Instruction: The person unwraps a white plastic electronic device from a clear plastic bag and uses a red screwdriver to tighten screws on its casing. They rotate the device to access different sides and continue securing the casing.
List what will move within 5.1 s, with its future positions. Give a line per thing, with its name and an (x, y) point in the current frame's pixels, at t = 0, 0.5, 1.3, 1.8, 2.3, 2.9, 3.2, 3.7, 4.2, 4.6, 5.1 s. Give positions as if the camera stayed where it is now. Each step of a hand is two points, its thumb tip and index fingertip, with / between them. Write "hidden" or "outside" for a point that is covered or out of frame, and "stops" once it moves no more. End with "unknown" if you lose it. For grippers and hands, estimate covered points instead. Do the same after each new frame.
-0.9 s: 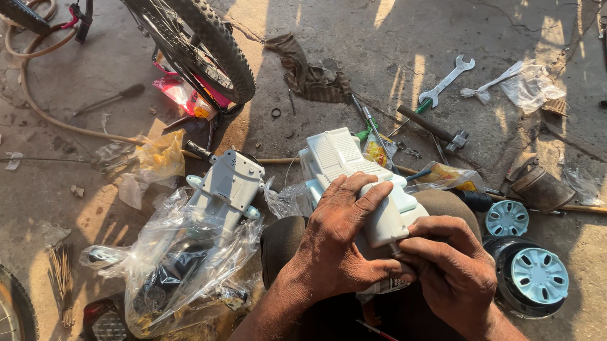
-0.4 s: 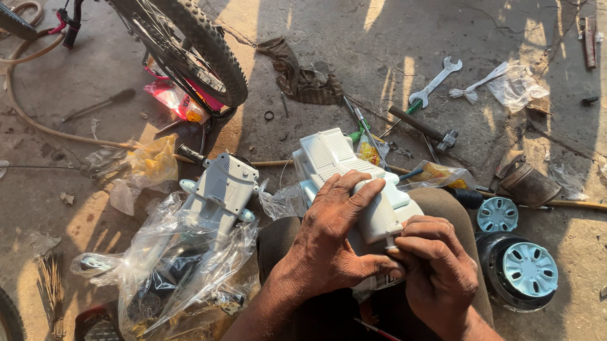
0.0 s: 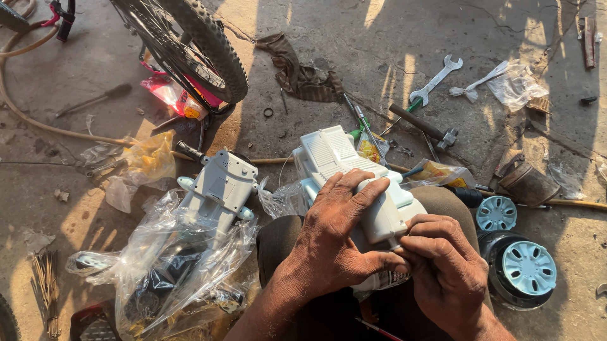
white and light blue plastic device: (358, 205) (359, 207) (357, 201) (361, 204) (363, 208) (386, 219) (384, 220) stops
red screwdriver: (384, 332) (384, 332) (384, 332) (384, 332) (384, 332) (384, 332) (401, 326) (459, 274) (452, 269) (456, 267) (447, 264)
left hand: (405, 268)/(384, 178) (403, 270)/(384, 186) (396, 258)/(387, 191) (392, 253)/(389, 189) (371, 251)/(368, 173) (364, 264)/(384, 190) (400, 272)/(374, 181) (387, 283)/(382, 206) (394, 285)/(384, 204) (392, 282)/(385, 205) (392, 286)/(386, 211)
right hand: (396, 247)/(404, 239) (396, 250)/(402, 239) (397, 247)/(397, 219) (398, 236)/(401, 218) (391, 249)/(400, 210) (429, 280)/(440, 254) (472, 312)/(467, 284) (510, 303)/(500, 271) (494, 281)/(487, 254) (498, 280)/(485, 250) (493, 271)/(479, 246)

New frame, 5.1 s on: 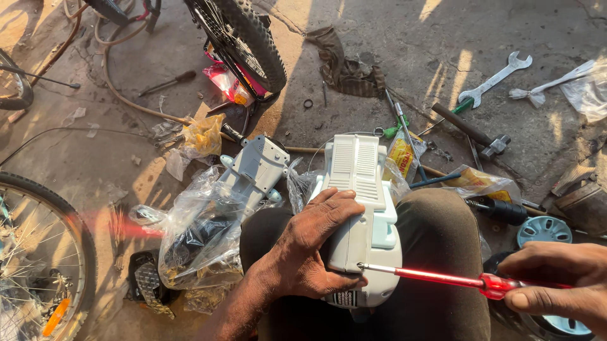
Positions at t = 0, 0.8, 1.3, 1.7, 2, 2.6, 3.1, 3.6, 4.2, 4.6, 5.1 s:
white and light blue plastic device: (360, 221) (364, 227) (363, 230) (362, 230) (363, 230) (363, 223) (362, 210) (361, 205) (352, 208) (351, 209) (352, 198)
red screwdriver: (465, 281) (484, 294) (473, 292) (465, 292) (466, 291) (476, 283) (483, 289) (484, 306) (486, 301) (483, 282) (442, 253)
left hand: (363, 284)/(364, 209) (367, 296)/(370, 221) (368, 297)/(369, 223) (365, 299)/(364, 223) (366, 298)/(367, 225) (363, 283)/(368, 211) (368, 270)/(372, 196) (364, 264)/(367, 194) (360, 266)/(361, 195) (359, 260)/(358, 192) (350, 243)/(350, 178)
right hand: (515, 299)/(505, 269) (534, 313)/(531, 284) (522, 308)/(517, 281) (518, 297)/(515, 275) (511, 300)/(506, 278) (520, 309)/(506, 284) (534, 307)/(516, 281) (523, 313)/(516, 295) (520, 310)/(515, 287) (524, 312)/(517, 282) (480, 280)/(471, 249)

